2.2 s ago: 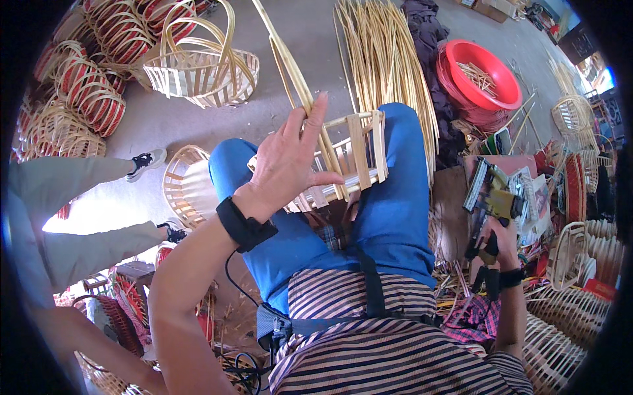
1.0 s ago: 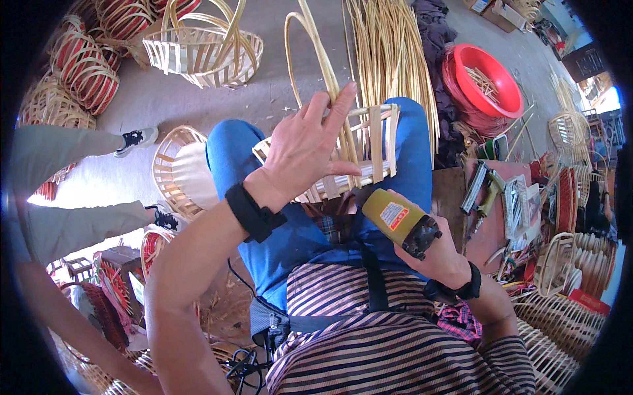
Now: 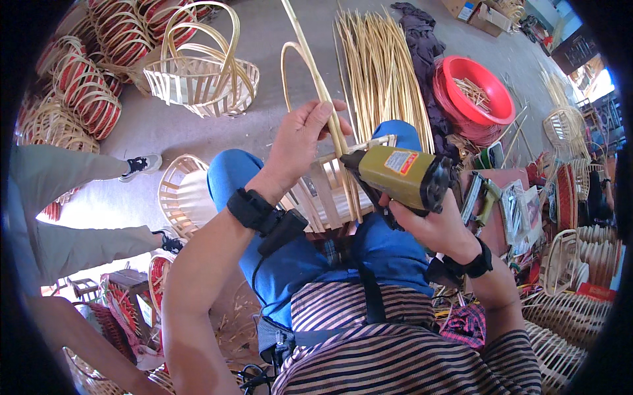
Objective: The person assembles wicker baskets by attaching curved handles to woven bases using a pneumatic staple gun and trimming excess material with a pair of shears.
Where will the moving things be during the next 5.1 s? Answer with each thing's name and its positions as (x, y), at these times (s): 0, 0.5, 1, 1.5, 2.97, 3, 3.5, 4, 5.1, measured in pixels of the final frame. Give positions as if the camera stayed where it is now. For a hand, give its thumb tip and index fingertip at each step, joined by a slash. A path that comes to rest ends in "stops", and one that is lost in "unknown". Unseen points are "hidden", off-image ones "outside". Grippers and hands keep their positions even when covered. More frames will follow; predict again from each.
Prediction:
oval wicker basket with handle strips: (331, 193) (335, 180) (329, 188) (339, 197) (340, 190) stops
olive pneumatic nail gun with orange label: (401, 178) (492, 215) (495, 239) (500, 244) stops
left hand: (334, 95)/(351, 102) (288, 101)/(308, 101) (278, 109)/(299, 108) (321, 117)/(337, 115) (321, 114)/(334, 131) stops
right hand: (400, 203)/(393, 177) (484, 228)/(497, 215) (482, 238)/(498, 226) (472, 232)/(478, 225) (470, 229)/(476, 222) (470, 229)/(476, 222) stops

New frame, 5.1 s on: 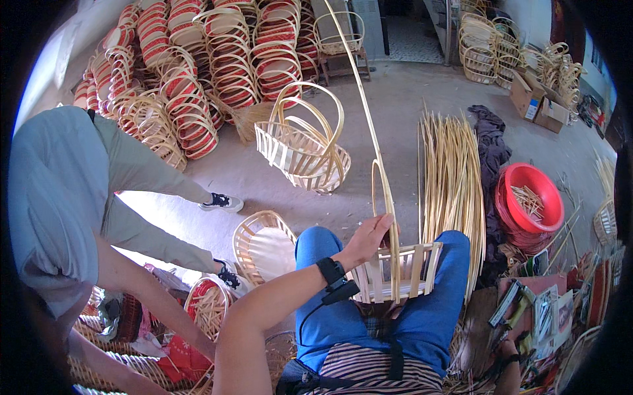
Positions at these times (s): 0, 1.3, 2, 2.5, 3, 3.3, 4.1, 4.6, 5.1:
oval wicker basket with handle strips: (395, 274) (387, 273) (380, 267) (378, 264) (384, 264) (380, 269) (403, 234) (435, 224) (451, 218)
olive pneumatic staple gun with yellow label and long metal magazine: (517, 301) (517, 301) (517, 301) (517, 301) (517, 301) (517, 301) (523, 288) (570, 276) (466, 252)
left hand: (396, 207)/(403, 226) (387, 208)/(392, 228) (372, 208)/(377, 224) (365, 204)/(369, 223) (374, 203)/(375, 215) (358, 180)/(363, 143) (352, 157)/(352, 149) (387, 146)/(400, 134) (402, 172)/(407, 158)
right hand: (505, 327)/(512, 321) (503, 330)/(509, 323) (499, 329)/(505, 323) (496, 330)/(502, 323) (500, 330)/(507, 323) (507, 325)/(514, 318) (522, 298)/(529, 292) (515, 286)/(511, 278) (436, 259)/(443, 230)

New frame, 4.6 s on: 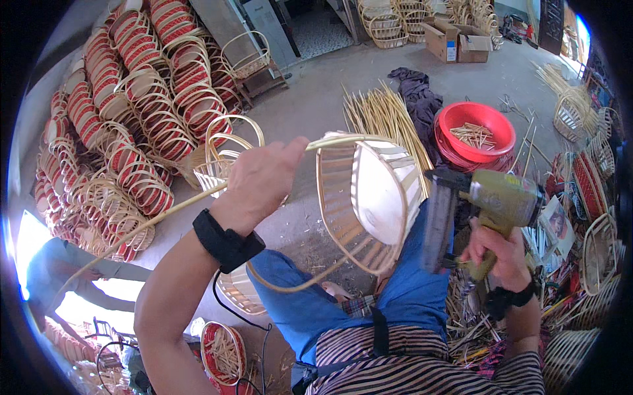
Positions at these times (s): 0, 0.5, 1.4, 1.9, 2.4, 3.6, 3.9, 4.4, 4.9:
oval wicker basket with handle strips: (371, 200) (385, 189) (394, 191) (362, 208) (347, 214) (367, 202) (367, 198) (348, 223) (351, 232)
olive pneumatic staple gun with yellow label and long metal magazine: (490, 207) (398, 216) (403, 214) (497, 221) (503, 248) (387, 227) (387, 226) (442, 201) (504, 251)
left hand: (299, 150)/(308, 135) (321, 167)/(321, 153) (326, 162)/(317, 153) (266, 141)/(277, 126) (284, 176)/(291, 168) (294, 172)/(298, 150) (294, 169)/(301, 128) (280, 161)/(287, 133) (316, 155)/(333, 149)
right hand: (481, 225)/(475, 219) (383, 232)/(380, 203) (386, 227)/(380, 208) (500, 214)/(496, 217) (500, 234)/(500, 235) (371, 248)/(365, 236) (365, 252)/(361, 235) (440, 220)/(429, 200) (507, 239)/(501, 241)

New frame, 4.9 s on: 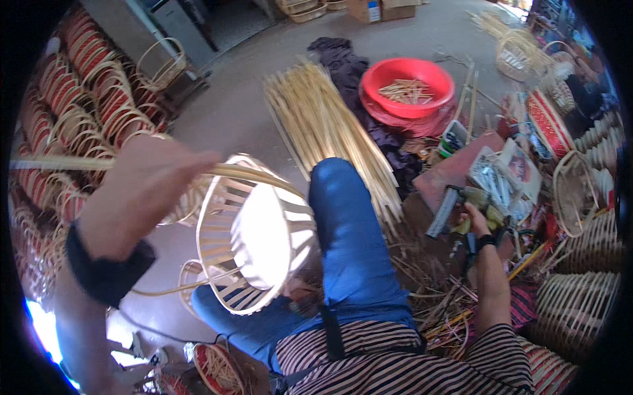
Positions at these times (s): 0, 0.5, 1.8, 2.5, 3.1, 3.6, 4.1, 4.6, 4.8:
oval wicker basket with handle strips: (255, 235) (266, 258) (256, 251) (263, 245) (262, 257) (261, 255) (261, 255) (262, 254) (268, 252)
left hand: (200, 162)/(219, 150) (272, 161)/(268, 160) (209, 193)/(198, 160) (168, 232)/(164, 206) (211, 199)/(205, 165) (230, 165)/(211, 178) (180, 124)/(161, 83) (187, 212)/(185, 187) (173, 218)/(172, 193)
right hand: (470, 193)/(465, 196) (275, 182)/(269, 133) (272, 177)/(278, 141) (261, 149)/(281, 138) (256, 151)/(266, 135) (252, 141)/(260, 116) (256, 151)/(256, 124) (265, 161)/(257, 133) (356, 139)/(369, 105)

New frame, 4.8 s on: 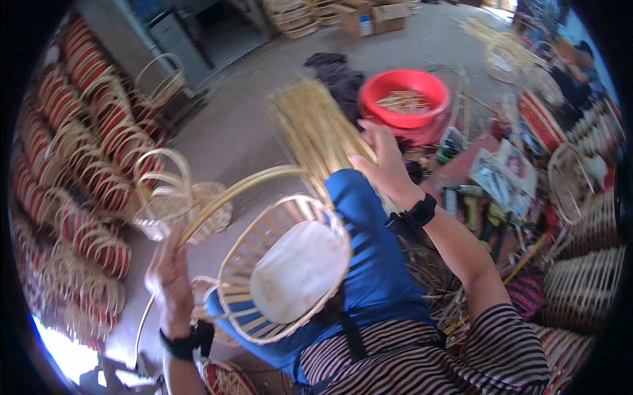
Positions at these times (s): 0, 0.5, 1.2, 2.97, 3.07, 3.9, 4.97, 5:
oval wicker basket with handle strips: (285, 269) (277, 274) (276, 275) (272, 281) (270, 279) (271, 280) (278, 281) (278, 282)
olive pneumatic staple gun with yellow label and long metal magazine: (466, 202) (469, 204) (339, 206) (300, 241) (309, 226) (317, 241) (302, 251) (305, 252)
left hand: (184, 240)/(183, 214) (195, 234)/(192, 225) (217, 218)/(208, 217) (223, 200)/(212, 162) (214, 206)/(206, 175) (226, 221)/(214, 214) (208, 206)/(200, 202) (210, 210)/(203, 206)
right hand: (361, 152)/(372, 118) (468, 200)/(476, 190) (351, 218)/(341, 195) (316, 246)/(303, 230) (319, 230)/(310, 217) (327, 259)/(304, 241) (317, 244)/(303, 232) (320, 244)/(308, 233)

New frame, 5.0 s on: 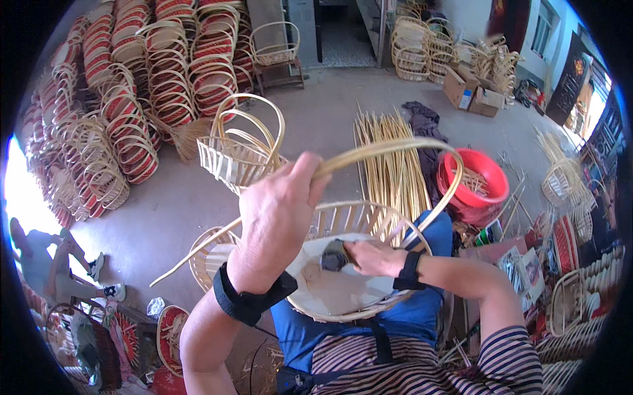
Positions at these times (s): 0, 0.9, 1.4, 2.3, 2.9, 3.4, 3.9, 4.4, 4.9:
olive pneumatic staple gun with yellow label and long metal magazine: (339, 256) (362, 257) (362, 257) (362, 257) (354, 259) (403, 211) (417, 219) (418, 223) (464, 212)
left hand: (326, 172)/(319, 165) (306, 213)/(302, 193) (310, 203)/(308, 181) (310, 232)/(311, 234) (320, 216)/(315, 226) (340, 200)/(331, 210) (345, 196)/(335, 207) (345, 199)/(335, 209) (290, 230)/(286, 230)
right hand: (355, 255)/(349, 240) (332, 198)/(329, 167) (326, 199)/(328, 157) (334, 205)/(319, 170) (376, 270)/(364, 237) (405, 230)/(400, 210) (412, 245)/(409, 226) (414, 246)/(413, 228) (466, 222)/(460, 210)

